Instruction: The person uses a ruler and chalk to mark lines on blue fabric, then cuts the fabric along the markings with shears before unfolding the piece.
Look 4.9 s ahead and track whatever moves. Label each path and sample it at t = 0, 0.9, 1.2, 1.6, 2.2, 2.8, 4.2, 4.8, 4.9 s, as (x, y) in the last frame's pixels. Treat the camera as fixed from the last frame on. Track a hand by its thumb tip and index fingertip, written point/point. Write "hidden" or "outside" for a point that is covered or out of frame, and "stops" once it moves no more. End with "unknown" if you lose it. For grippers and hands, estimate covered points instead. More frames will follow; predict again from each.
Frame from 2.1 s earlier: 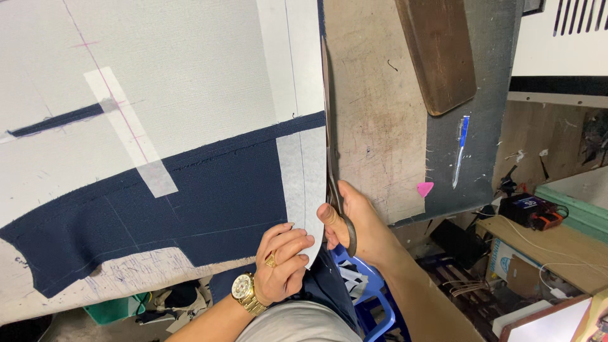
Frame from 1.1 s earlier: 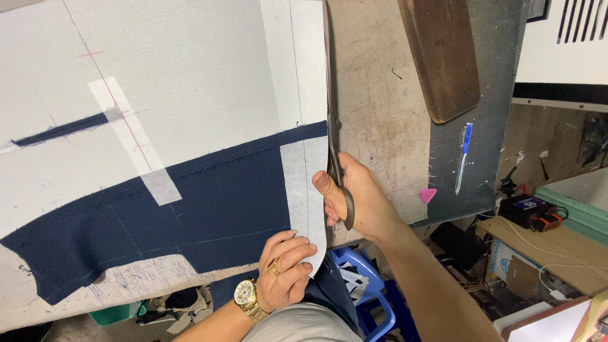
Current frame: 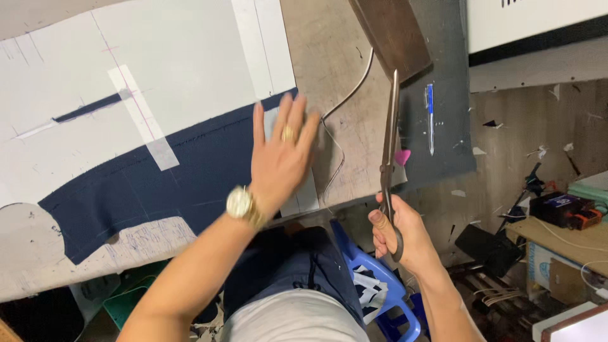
large metal tailor's shears: (389, 166) (344, 236) (320, 277) (294, 285) (299, 278) (291, 276) (359, 175) outside (331, 2)
navy jacket panel with white interfacing: (152, 128) (153, 153) (156, 147) (169, 140) (174, 139) (172, 144) (91, 142) (149, 143) (159, 143)
left hand: (312, 144)/(318, 117) (289, 208)/(298, 203) (283, 205)/(307, 205) (287, 203)/(311, 205) (288, 200)/(313, 203) (293, 201)/(314, 204) (288, 231)/(295, 226) outside outside
right hand: (369, 210)/(370, 203) (338, 275)/(336, 269) (310, 313)/(300, 303) (274, 329)/(270, 305) (274, 320)/(273, 300) (259, 315)/(265, 298) (325, 214)/(356, 204) (342, 62)/(347, 40) (346, 64)/(349, 39)

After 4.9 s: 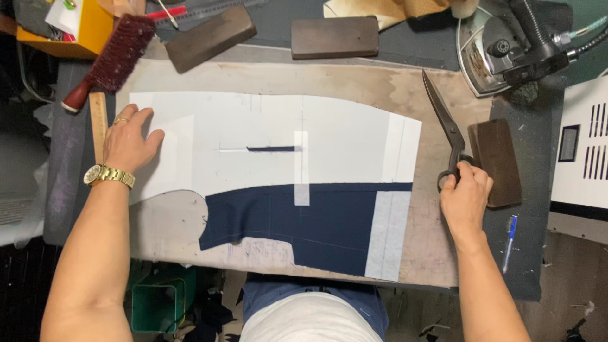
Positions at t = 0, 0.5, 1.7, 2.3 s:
navy jacket panel with white interfacing: (271, 177) (253, 171) (339, 75) (303, 123)
left hand: (159, 133)/(151, 111) (112, 114)/(100, 112) unknown
right hand: (454, 179)/(460, 163) (370, 132)/(382, 119) outside/(551, 288) (288, 278)/(297, 269)

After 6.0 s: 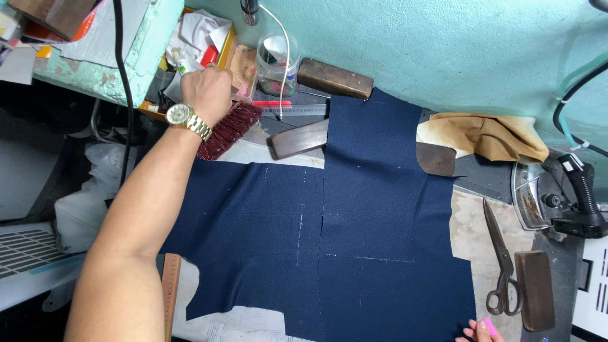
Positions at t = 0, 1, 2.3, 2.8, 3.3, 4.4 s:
pink tailor's chalk: (489, 327) (467, 326) outside outside outside outside
left hand: (217, 85)/(221, 93) (215, 95)/(213, 88) outside outside outside outside
right hand: (480, 323)/(481, 318) (452, 330)/(455, 319) outside outside outside outside

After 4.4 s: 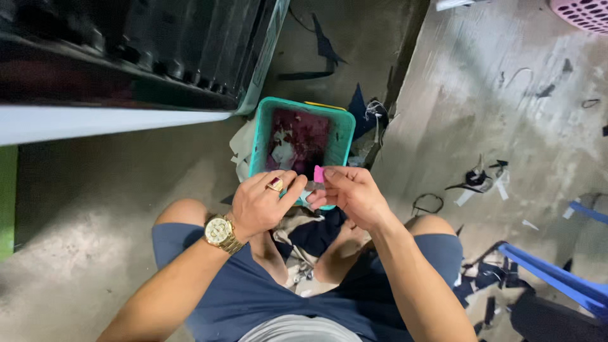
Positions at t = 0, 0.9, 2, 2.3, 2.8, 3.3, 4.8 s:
small metal razor blade: (313, 186) (317, 186) (308, 173) (308, 171) (316, 179) (312, 172) (312, 167)
left hand: (293, 183)/(303, 176) (302, 187)/(308, 182) (300, 175)/(302, 172) (300, 172)/(303, 173) (301, 177)/(308, 177) (303, 171)/(309, 172) (304, 168)/(308, 167)
right hand: (325, 171)/(313, 172) (327, 176)/(315, 179) (324, 173)/(315, 172) (319, 173)/(315, 166) (326, 166)/(321, 158) (325, 165)/(321, 158) (326, 168)/(319, 167)

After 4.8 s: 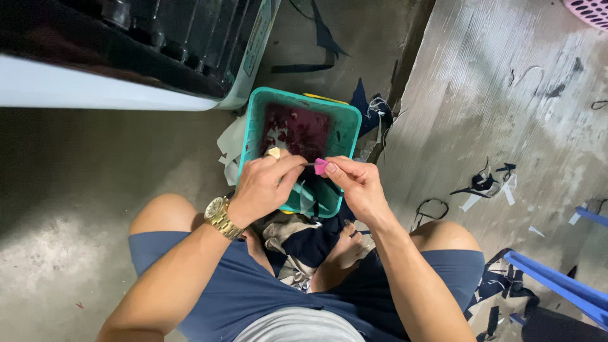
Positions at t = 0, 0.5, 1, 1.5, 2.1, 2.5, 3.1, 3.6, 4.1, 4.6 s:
small metal razor blade: (310, 164) (313, 174) (318, 176) (308, 167) (303, 153) (309, 164) (312, 170) (310, 167) (317, 179) (317, 177)
left hand: (300, 165)/(305, 164) (301, 172)/(307, 172) (301, 175)/(307, 176) (295, 169)/(302, 167) (286, 157)/(291, 154) (300, 165)/(303, 167) (301, 169)/(309, 171) (301, 167)/(305, 168) (301, 176)/(307, 178) (301, 175)/(308, 173)
right hand: (326, 165)/(317, 164) (326, 164)/(319, 161) (328, 160)/(320, 159) (327, 165)/(317, 171) (324, 165)/(314, 170) (327, 164)/(318, 164) (329, 161)/(322, 156) (325, 160)/(321, 153) (329, 158)/(324, 151) (330, 159)/(321, 161)

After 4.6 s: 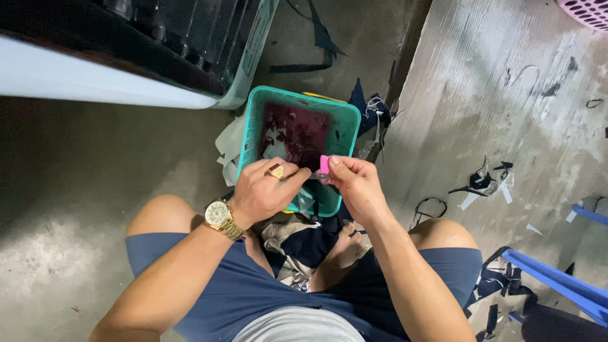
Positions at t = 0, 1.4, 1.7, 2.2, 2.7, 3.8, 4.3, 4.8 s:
small metal razor blade: (318, 176) (304, 154) (303, 154) (319, 180) (311, 172) (317, 179) (312, 169) (311, 167)
left hand: (303, 174)/(309, 172) (288, 156)/(292, 155) (288, 156)/(292, 154) (299, 177)/(311, 174) (298, 171)/(304, 169) (301, 175)/(305, 177) (297, 168)/(306, 172) (303, 168)/(305, 169)
right hand: (331, 158)/(322, 161) (328, 166)/(323, 157) (330, 167)/(318, 164) (329, 168)/(315, 165) (326, 172)/(314, 170) (326, 164)/(320, 158) (330, 161)/(320, 163) (326, 169)/(318, 169)

